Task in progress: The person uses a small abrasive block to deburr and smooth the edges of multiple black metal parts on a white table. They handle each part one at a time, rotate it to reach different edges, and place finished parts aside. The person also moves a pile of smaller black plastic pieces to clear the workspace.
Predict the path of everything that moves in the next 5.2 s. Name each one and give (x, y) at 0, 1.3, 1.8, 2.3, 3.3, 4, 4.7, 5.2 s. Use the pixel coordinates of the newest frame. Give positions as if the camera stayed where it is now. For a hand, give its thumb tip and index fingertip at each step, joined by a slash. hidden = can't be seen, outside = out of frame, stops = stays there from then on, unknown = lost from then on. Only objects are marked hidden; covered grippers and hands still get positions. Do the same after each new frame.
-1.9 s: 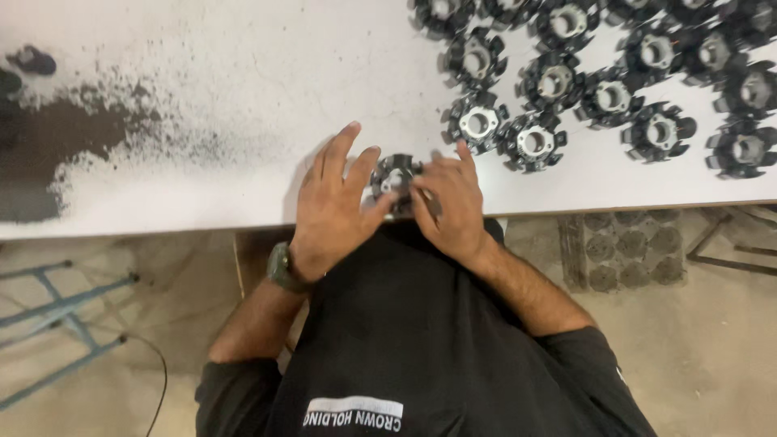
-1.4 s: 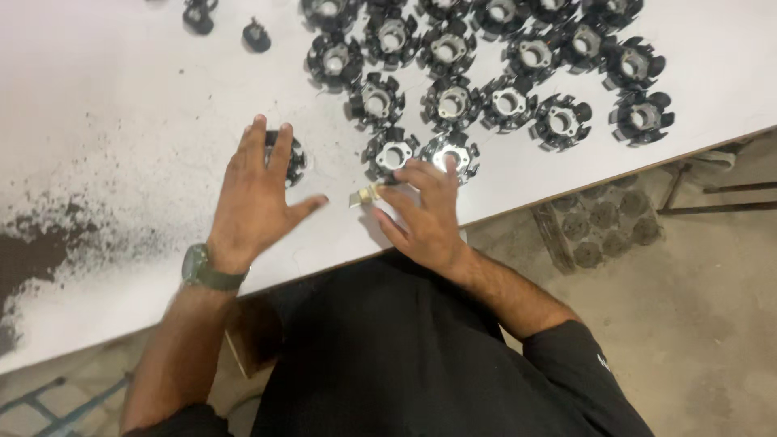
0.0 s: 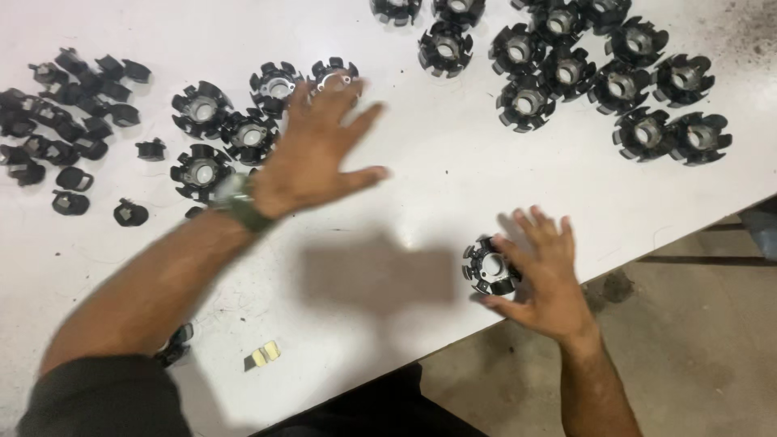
black toothed ring with metal hub: (171, 342) (171, 342) (171, 342) (171, 342) (180, 289) (517, 164) hidden hidden
small blade tool with yellowish grip: (262, 356) (262, 356) (262, 356) (262, 356) (262, 356) (262, 351) (263, 347) outside
black toothed ring with metal hub: (333, 83) (471, 1) outside hidden hidden hidden hidden hidden
black toothed ring with metal hub: (492, 265) hidden hidden hidden (485, 235) (586, 165) hidden hidden
black toothed ring with metal hub: (277, 90) (419, 19) outside outside hidden hidden hidden hidden
black toothed ring with metal hub: (250, 135) (469, 56) (563, 11) (561, 1) hidden hidden hidden hidden
black toothed ring with metal hub: (202, 171) (410, 124) (511, 84) (478, 95) hidden hidden hidden hidden
black toothed ring with metal hub: hidden (473, 121) (573, 74) (580, 62) hidden hidden hidden hidden
black toothed ring with metal hub: hidden (516, 76) (608, 37) (611, 21) hidden hidden hidden hidden
left hand: (388, 174)/(381, 101) (463, 135)/(469, 61) (592, 84)/(585, 6) (592, 56)/outside (207, 304)/(184, 265) (522, 200)/(553, 142) (280, 345)/(270, 339) outside

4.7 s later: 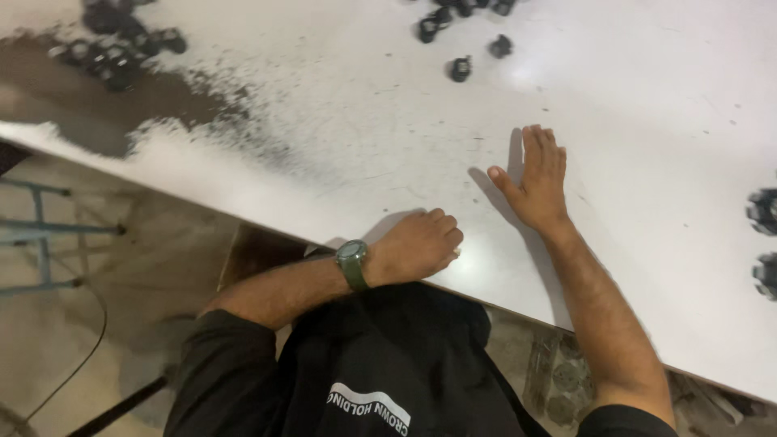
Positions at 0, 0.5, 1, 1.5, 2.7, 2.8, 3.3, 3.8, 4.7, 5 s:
small blade tool with yellowish grip: (456, 251) (214, 357) (370, 213) (375, 212) (472, 247) (472, 245) (470, 242) (440, 243) (464, 257) (460, 270)
pile of small black plastic pieces: (115, 42) (115, 42) (115, 42) (102, 30) (429, 169) stops
small black plastic piece: hidden hidden hidden hidden (377, 170) (378, 170) (405, 238) (430, 256) stops
left hand: (452, 260)/(446, 249) (212, 362)/(203, 350) (359, 215)/(350, 208) outside (374, 168)/(373, 143) (377, 189)/(373, 161) (400, 232)/(404, 223) (431, 254)/(429, 245) (416, 270)/(428, 257) (414, 260)/(420, 255)
right hand: (485, 166)/(525, 121) (301, 141)/(320, 80) (379, 291)/(373, 272) (398, 220)/(390, 186) (475, 259)/(486, 253) (474, 256)/(484, 248) (466, 256)/(470, 244) (418, 268)/(434, 244) (458, 272)/(466, 256) (455, 275)/(467, 272)

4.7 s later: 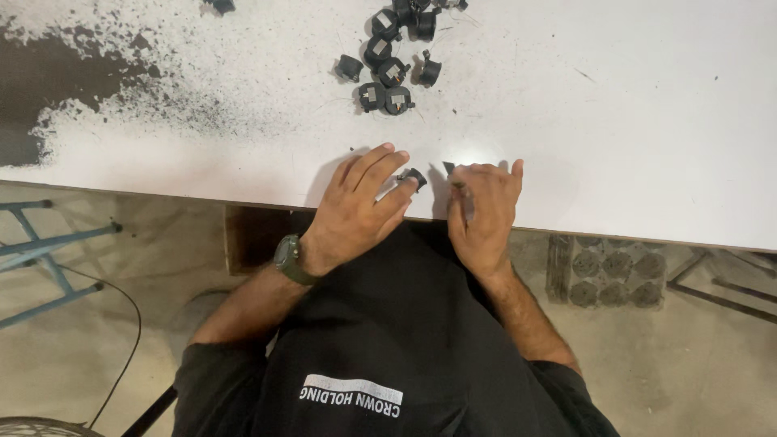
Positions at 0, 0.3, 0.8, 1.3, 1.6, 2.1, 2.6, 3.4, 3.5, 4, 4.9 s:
small blade tool with yellowish grip: (453, 172) (452, 188) (419, 199) (415, 207) (421, 212) (417, 213) (416, 218) (418, 192) (418, 189) (419, 173) (426, 186)
small black plastic piece: (413, 180) (411, 179) (404, 186) (404, 186) (405, 185) (401, 183) (401, 188) (401, 186) (402, 186) (400, 190) (401, 197)
left hand: (402, 200)/(411, 183) (399, 189)/(403, 182) (396, 198)/(393, 198) (389, 200)/(387, 202) (394, 198)/(392, 192) (389, 198)/(388, 197) (393, 198)/(391, 195) (388, 198)/(388, 194) (388, 198)/(387, 188) (382, 195)/(380, 186) (387, 202)/(380, 199)
right hand: (450, 191)/(455, 171) (447, 195)/(459, 189) (419, 203)/(429, 197) (415, 212)/(419, 204) (413, 210)/(417, 204) (410, 209)/(411, 201) (409, 213)/(410, 207) (409, 205)/(406, 204) (417, 204)/(410, 202) (399, 203)/(409, 180) (410, 215)/(416, 199)

